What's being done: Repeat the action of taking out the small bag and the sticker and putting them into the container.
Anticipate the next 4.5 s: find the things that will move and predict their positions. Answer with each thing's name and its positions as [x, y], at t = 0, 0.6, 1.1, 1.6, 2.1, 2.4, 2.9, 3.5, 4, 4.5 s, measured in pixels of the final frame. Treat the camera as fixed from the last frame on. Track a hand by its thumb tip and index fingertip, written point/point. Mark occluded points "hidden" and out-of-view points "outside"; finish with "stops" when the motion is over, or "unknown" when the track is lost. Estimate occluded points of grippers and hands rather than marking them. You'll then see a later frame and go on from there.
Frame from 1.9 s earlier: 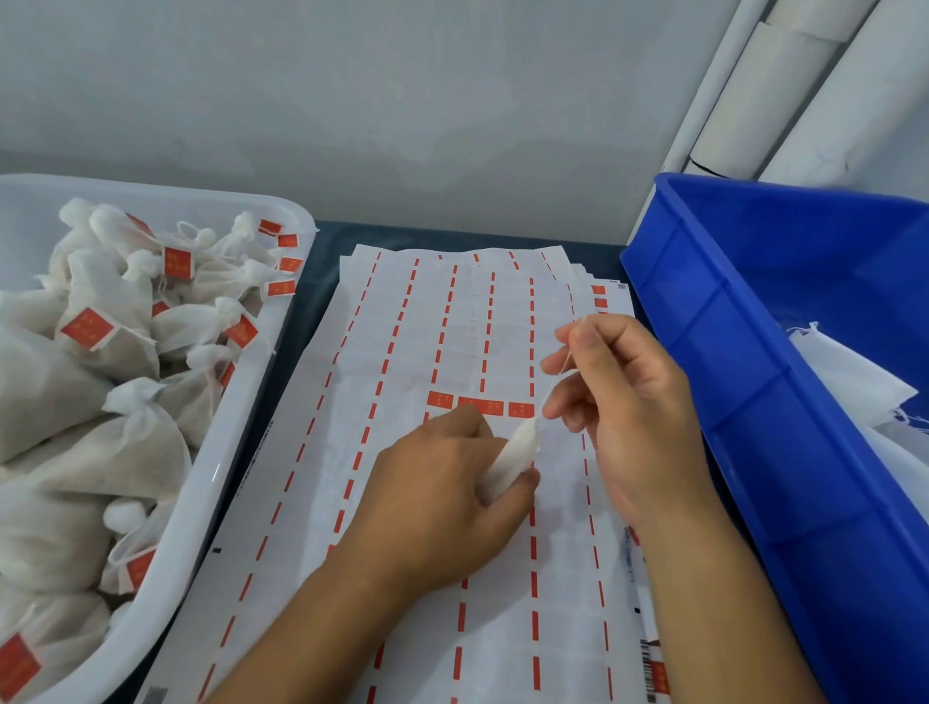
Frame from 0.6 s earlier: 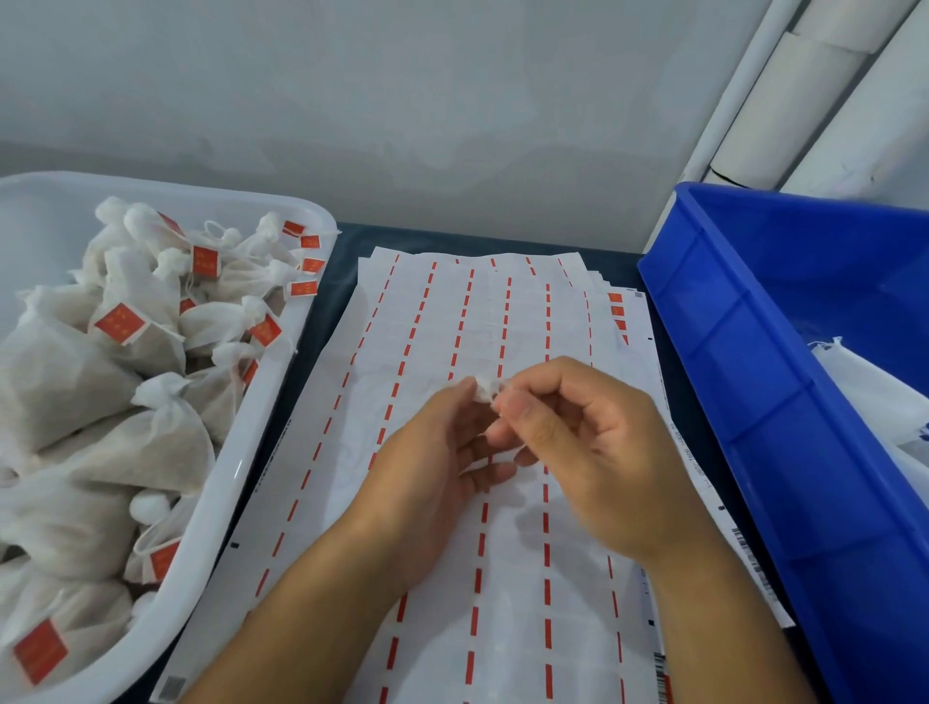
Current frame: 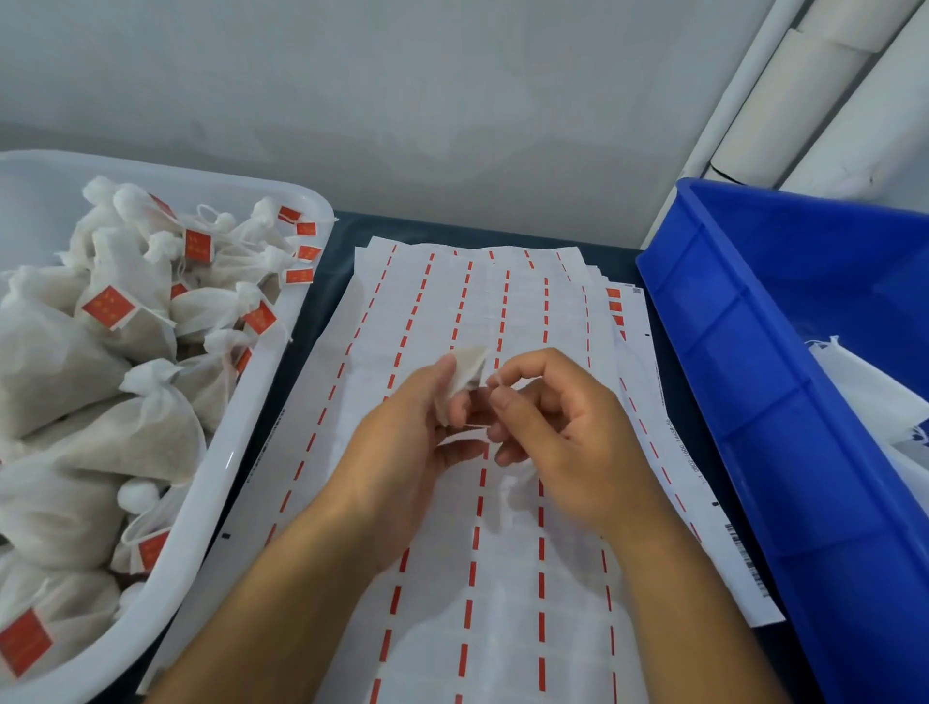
small white drawstring tea bag: [462, 377] [502, 447] [525, 484] [530, 490] [516, 454] [513, 460] [510, 442] [526, 413] stops
left hand: [446, 362]/[489, 404] [533, 432]/[517, 486] [521, 440]/[552, 483] [522, 445]/[559, 486] [476, 398]/[500, 491] [462, 390]/[505, 471] [440, 369]/[487, 436] [506, 404]/[519, 419] [516, 405]/[527, 401] [523, 402]/[526, 394]
right hand: [499, 386]/[493, 385] [496, 413]/[489, 404] [497, 411]/[484, 409] [500, 414]/[483, 407] [507, 424]/[502, 414] [499, 436]/[479, 417] [489, 453]/[468, 403] [515, 403]/[500, 390] [528, 384]/[508, 383] [533, 367]/[514, 373]

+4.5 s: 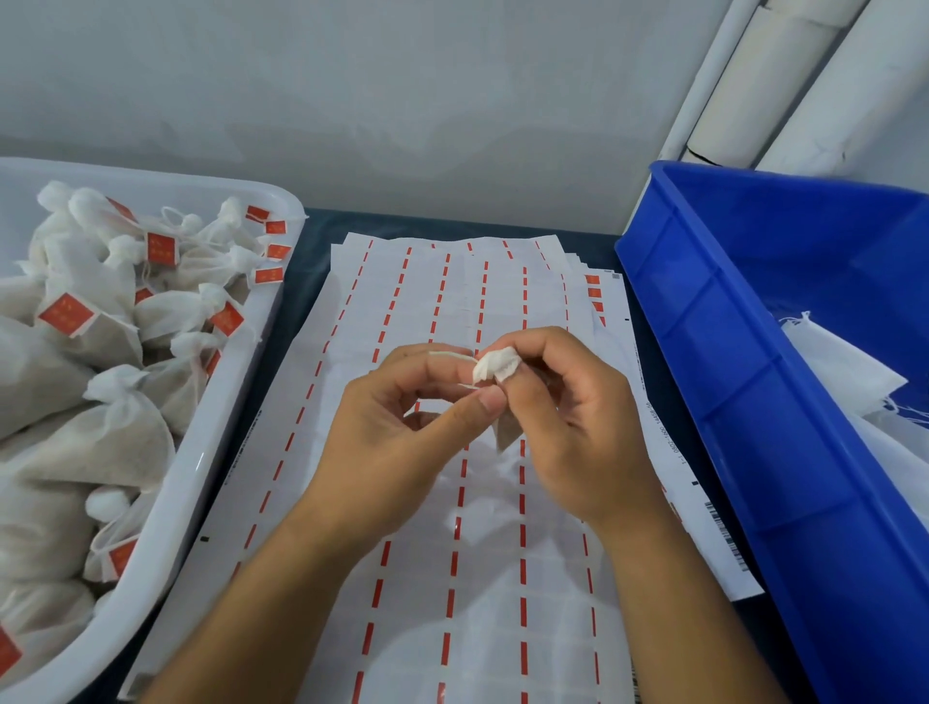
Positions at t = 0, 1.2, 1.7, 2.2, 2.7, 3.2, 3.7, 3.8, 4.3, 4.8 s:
small white drawstring tea bag: [504, 399] [501, 422] [508, 421] [504, 428] [499, 433] [500, 436] [442, 438] [435, 447] [394, 424] hidden
left hand: [493, 391]/[498, 384] [488, 384]/[456, 365] [492, 396]/[482, 375] [480, 395]/[472, 408] [446, 393]/[444, 419] [402, 362]/[394, 375] [400, 342]/[428, 352] [392, 338]/[412, 340] [359, 320]/[385, 311] [501, 394]/[500, 331]
right hand: [504, 356]/[485, 363] [492, 362]/[464, 381] [492, 360]/[481, 407] [482, 372]/[472, 395] [471, 388]/[490, 385] [459, 417]/[479, 381] [589, 351]/[592, 347] [586, 362]/[592, 348] [565, 356]/[554, 355] [546, 375]/[532, 363]

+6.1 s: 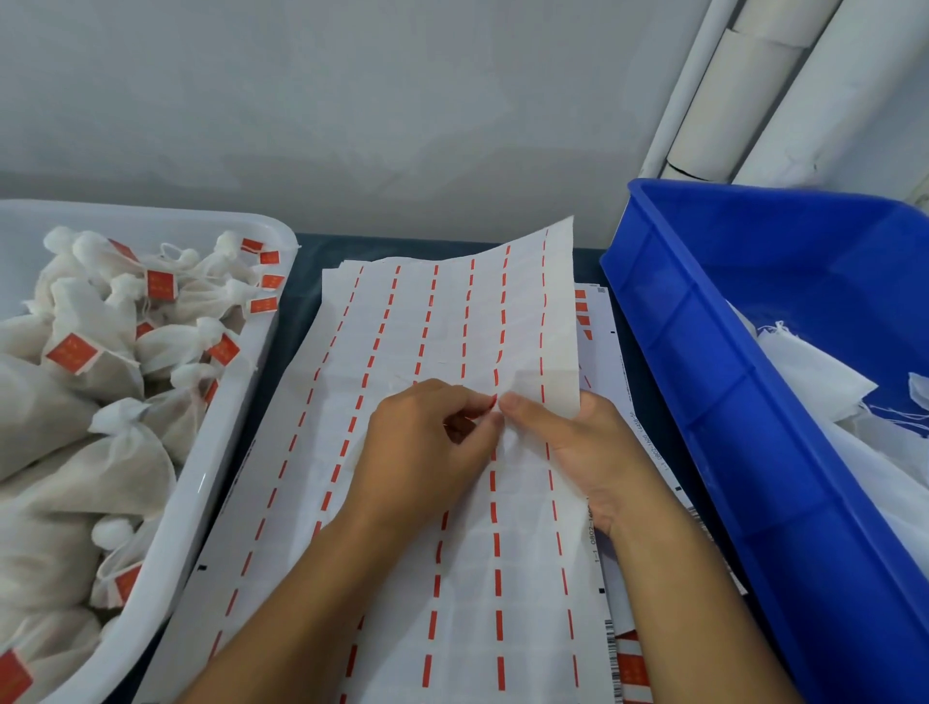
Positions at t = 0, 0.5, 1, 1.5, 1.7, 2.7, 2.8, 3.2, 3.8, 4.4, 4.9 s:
small white drawstring tea bag: hidden hidden hidden hidden hidden hidden hidden [403, 449] [415, 451] [444, 462] [441, 484]
red fold-over sticker: [488, 405] [480, 404] [477, 409] [481, 396] [483, 397] [492, 402] [492, 400] [494, 367] [482, 366] [471, 378] [437, 389]
white sticker sheet with red dashes: [414, 459] [414, 460] [415, 463] [415, 462] [418, 464] [407, 485] stops
left hand: [499, 409]/[494, 394] [501, 409]/[492, 388] [492, 402]/[491, 404] [476, 391]/[479, 397] [463, 383]/[463, 387] [489, 404]/[485, 399] [497, 406]/[492, 394] [383, 350]/[384, 326] [426, 415]/[416, 369] [441, 426]/[452, 388] [455, 419]/[460, 378]
right hand: [508, 391]/[505, 386] [512, 395]/[509, 384] [511, 392]/[511, 379] [529, 378]/[525, 373] [536, 378]/[539, 370] [503, 379]/[495, 394] [502, 380]/[498, 391] [507, 373]/[513, 366] [507, 376]/[507, 370] [500, 379]/[495, 367] [463, 390]/[473, 354]

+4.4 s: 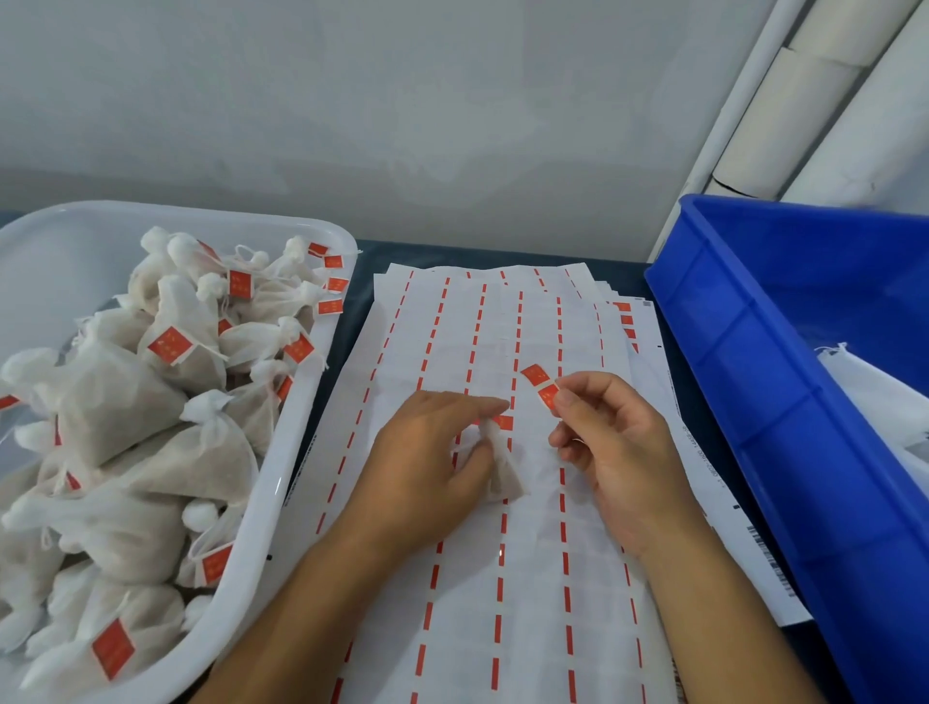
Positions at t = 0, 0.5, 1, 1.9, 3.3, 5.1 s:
small white drawstring tea bag: [498, 467] [499, 489] [500, 520] [496, 514] [499, 502] hidden
red fold-over sticker: [543, 386] [517, 396] [503, 424] [504, 420] [511, 409] hidden
left hand: [496, 432]/[507, 395] [513, 426]/[520, 386] [530, 435]/[542, 396] [519, 418]/[515, 357] [517, 406]/[514, 410] [467, 387]/[454, 352]
right hand: [557, 389]/[554, 377] [526, 398]/[534, 363] [519, 426]/[554, 411] [519, 411]/[515, 410] [530, 399]/[518, 391] [388, 146]/[382, 141]

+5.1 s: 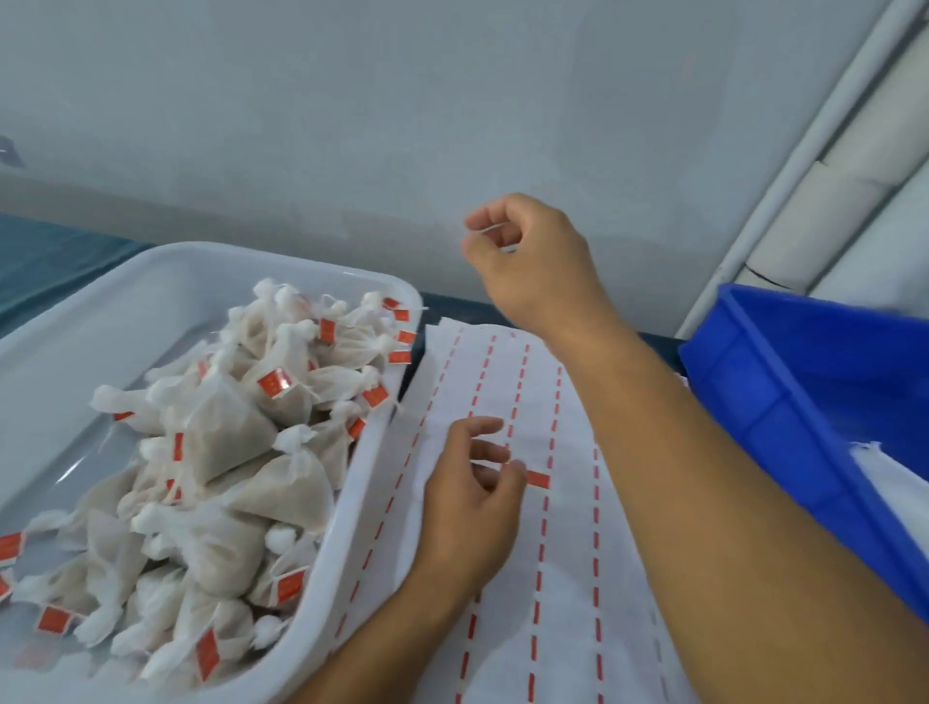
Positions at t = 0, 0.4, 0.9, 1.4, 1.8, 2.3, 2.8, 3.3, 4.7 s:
small white drawstring tea bag: hidden hidden hidden [831, 362] [662, 343] [544, 476] [563, 515] [564, 523] [549, 485]
left hand: [512, 444]/[503, 411] [533, 473]/[515, 436] [538, 482]/[519, 442] [540, 477]/[525, 439] [555, 445]/[549, 434] [534, 449]/[539, 463] [580, 484]/[566, 481] [612, 551]/[577, 521] [557, 458]/[604, 496]
right hand: [474, 233]/[468, 227] [813, 341]/[797, 335] [831, 433]/[831, 426] [882, 342]/[863, 333] [698, 280]/[686, 292] [566, 431]/[556, 433] [575, 441]/[564, 443] [646, 414]/[628, 415] [612, 433]/[593, 430]

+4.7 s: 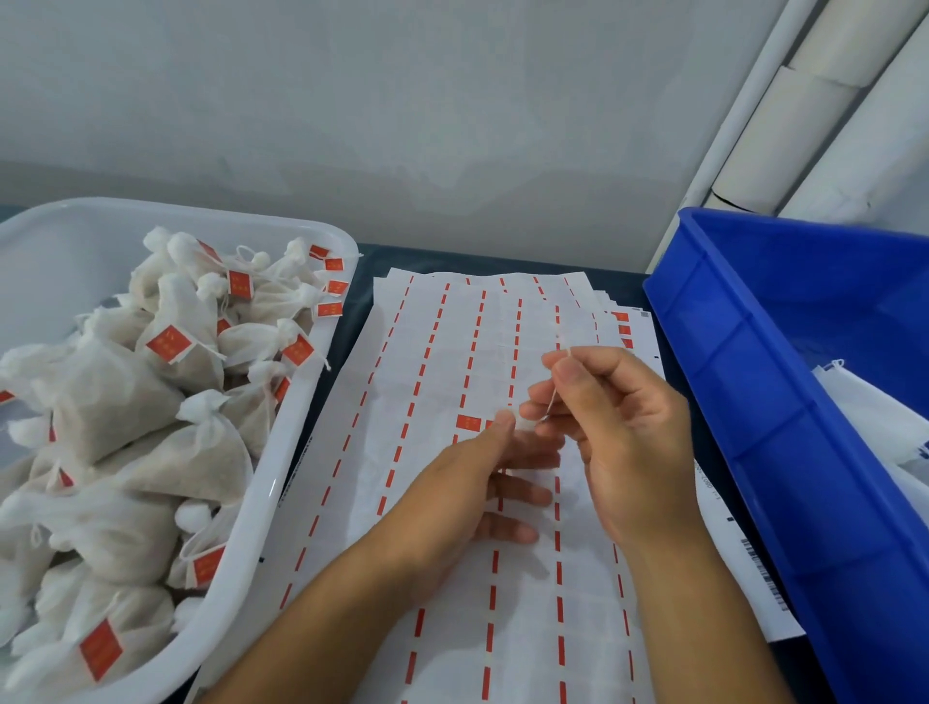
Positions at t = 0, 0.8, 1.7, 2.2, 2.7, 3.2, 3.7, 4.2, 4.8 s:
small white drawstring tea bag: [498, 430] [449, 402] [501, 427] [511, 453] [497, 467] [493, 460] [519, 448] [527, 430] [535, 450]
left hand: [506, 400]/[560, 437] [446, 399]/[482, 415] [521, 444]/[541, 468] [479, 418]/[499, 471] [470, 408]/[491, 461] [446, 387]/[490, 444] [494, 481]/[516, 496] [521, 425]/[534, 426] [502, 415]/[514, 427]
right hand: [558, 366]/[539, 366] [497, 399]/[483, 406] [483, 443]/[466, 442] [496, 420]/[488, 411] [502, 447]/[485, 426] [482, 470]/[472, 420] [517, 427]/[507, 427] [535, 403]/[515, 402] [540, 404]/[503, 411]

